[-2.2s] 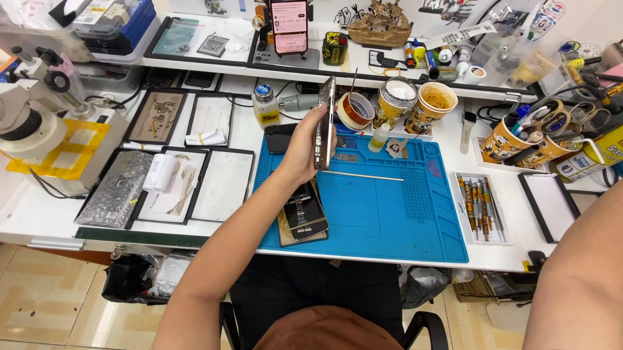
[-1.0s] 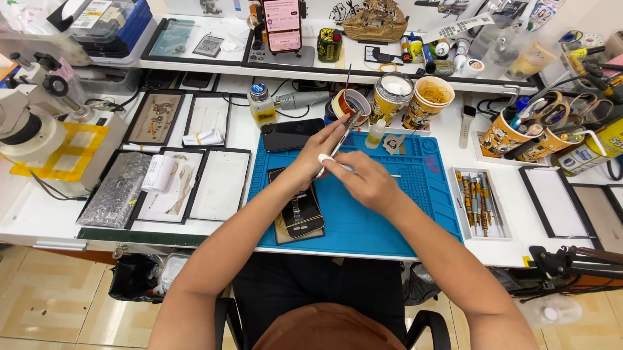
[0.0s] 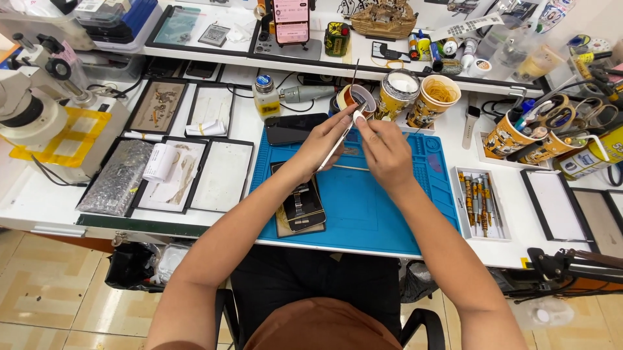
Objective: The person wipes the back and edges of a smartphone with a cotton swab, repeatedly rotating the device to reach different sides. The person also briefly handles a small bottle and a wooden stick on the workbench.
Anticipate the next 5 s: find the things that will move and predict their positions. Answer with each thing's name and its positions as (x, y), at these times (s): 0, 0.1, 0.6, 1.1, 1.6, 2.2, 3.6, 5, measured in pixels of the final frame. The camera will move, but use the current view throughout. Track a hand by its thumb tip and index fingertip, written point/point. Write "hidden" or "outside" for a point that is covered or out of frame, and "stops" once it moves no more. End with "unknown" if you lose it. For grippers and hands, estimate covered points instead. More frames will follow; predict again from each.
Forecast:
small white cotton wipe: (358, 117) (335, 147) (321, 160) (351, 123) (343, 132) (342, 138) (348, 133) (359, 122)
left hand: (346, 121)/(356, 108) (346, 118)/(355, 105) (349, 117)/(356, 104) (349, 120)/(356, 104) (348, 118)/(356, 101) (355, 122)/(365, 104) (358, 120)/(373, 103) (347, 115)/(356, 95)
right hand: (359, 136)/(349, 124) (343, 157)/(331, 149) (339, 160)/(326, 153) (355, 140)/(345, 129) (346, 149)/(337, 141) (349, 149)/(339, 140) (355, 142)/(346, 137) (360, 142)/(348, 132)

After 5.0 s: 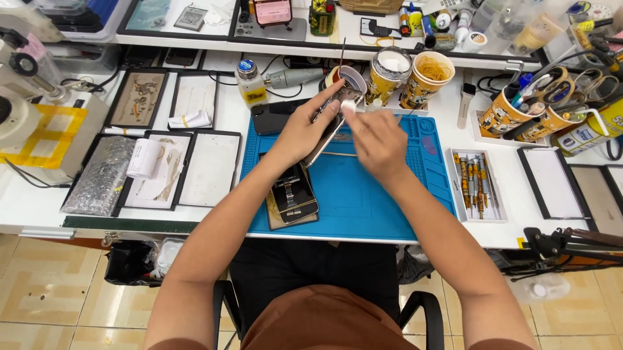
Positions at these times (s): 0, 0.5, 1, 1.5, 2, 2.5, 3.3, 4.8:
rose-gold smartphone housing: (331, 124) (333, 129) (334, 129) (339, 130) (334, 115) (319, 95) (340, 120) (342, 130)
small white cotton wipe: (348, 107) (326, 134) (316, 145) (307, 158) (373, 100) (331, 134) (395, 98) (352, 136)
left hand: (335, 100)/(343, 77) (338, 106)/(345, 88) (344, 109)/(352, 90) (349, 108)/(362, 91) (335, 106)/(337, 99) (319, 101)/(309, 74) (347, 139)/(358, 111) (334, 139)/(358, 111)
right hand: (350, 128)/(336, 118) (334, 143)/(320, 137) (327, 153)/(314, 147) (324, 156)/(311, 154) (381, 106)/(382, 94) (337, 134)/(331, 131) (397, 102)/(394, 90) (365, 134)/(353, 129)

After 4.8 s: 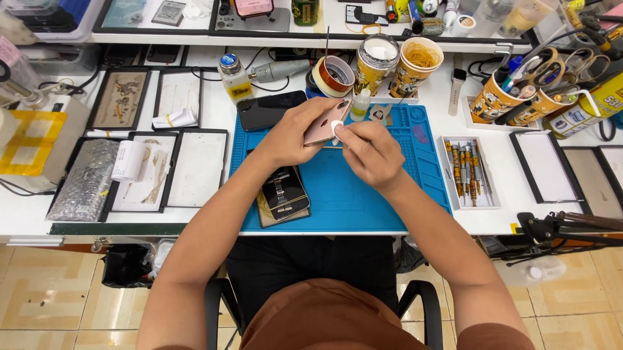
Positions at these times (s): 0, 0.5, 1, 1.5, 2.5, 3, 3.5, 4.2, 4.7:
rose-gold smartphone housing: (327, 122) (326, 122) (328, 121) (326, 120) (327, 121) (325, 118) (324, 105) (313, 127) (314, 128)
small white cotton wipe: (337, 129) (353, 107) (340, 124) (341, 119) (345, 109) (336, 121) (344, 119) (350, 101) (306, 134)
left hand: (320, 132)/(342, 102) (321, 135)/(340, 100) (322, 136)/(338, 101) (320, 137)/(338, 103) (321, 137)/(338, 103) (320, 134)/(337, 101) (336, 122)/(331, 94) (329, 93)/(334, 114) (323, 95)/(332, 113)
right hand: (350, 126)/(337, 122) (361, 109)/(349, 102) (352, 122)/(338, 118) (355, 117)/(340, 112) (356, 113)/(343, 109) (351, 119)/(336, 115) (357, 118)/(346, 115) (361, 100)/(349, 91) (324, 132)/(311, 127)

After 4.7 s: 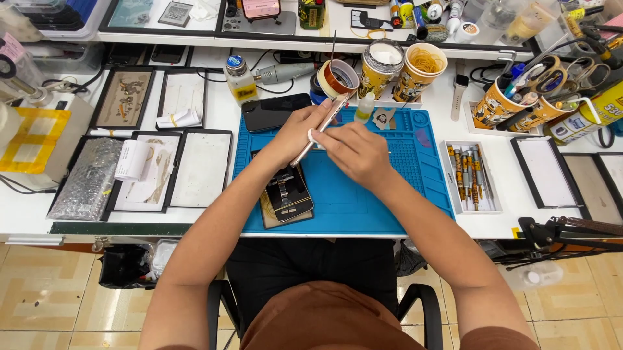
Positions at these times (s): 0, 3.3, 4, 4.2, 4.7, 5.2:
small white cotton wipe: (313, 136) (328, 100) (327, 90) (336, 98) (352, 85) (335, 102)
left hand: (330, 98)/(338, 116) (328, 102)/(331, 115) (330, 94)/(328, 103) (338, 98)/(334, 108) (334, 93)/(338, 115) (331, 96)/(333, 117)
right hand: (331, 134)/(319, 130) outside (335, 97)/(330, 75) (339, 113)/(334, 94) (360, 93)/(358, 74) (337, 114)/(328, 103)

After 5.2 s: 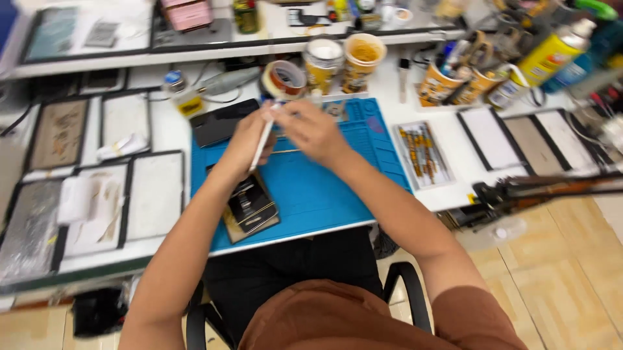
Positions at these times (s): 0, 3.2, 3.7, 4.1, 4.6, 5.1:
rose-gold smartphone housing: (263, 139) (265, 125) (268, 134) (270, 131) (270, 134) (275, 134)
small white cotton wipe: (276, 110) hidden (274, 111) (257, 155) (277, 110) (290, 98)
left hand: (272, 104)/(280, 124) (262, 103)/(275, 100) (275, 104)/(286, 99) stops

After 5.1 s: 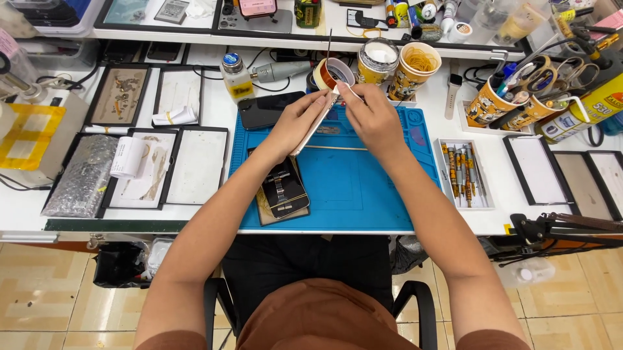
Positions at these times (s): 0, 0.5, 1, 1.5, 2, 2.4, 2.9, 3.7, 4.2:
small white cotton wipe: (339, 89) (303, 126) (295, 145) (291, 150) (296, 145) (339, 93) (348, 86) (311, 125) (329, 102)
left hand: (323, 96)/(327, 89) (317, 93)/(322, 93) (318, 96)/(319, 96) (320, 98)/(321, 104) (320, 99)/(324, 106) (326, 105)/(331, 104) (329, 101)/(340, 94) (323, 97)/(334, 92) (322, 99)/(331, 97)
right hand: (348, 97)/(336, 84) (319, 132)/(305, 123) (304, 152)/(287, 147) (299, 158)/(283, 152) (303, 148)/(288, 144) (348, 103)/(335, 89) (359, 96)/(349, 79) (322, 132)/(304, 123) (331, 119)/(316, 107)

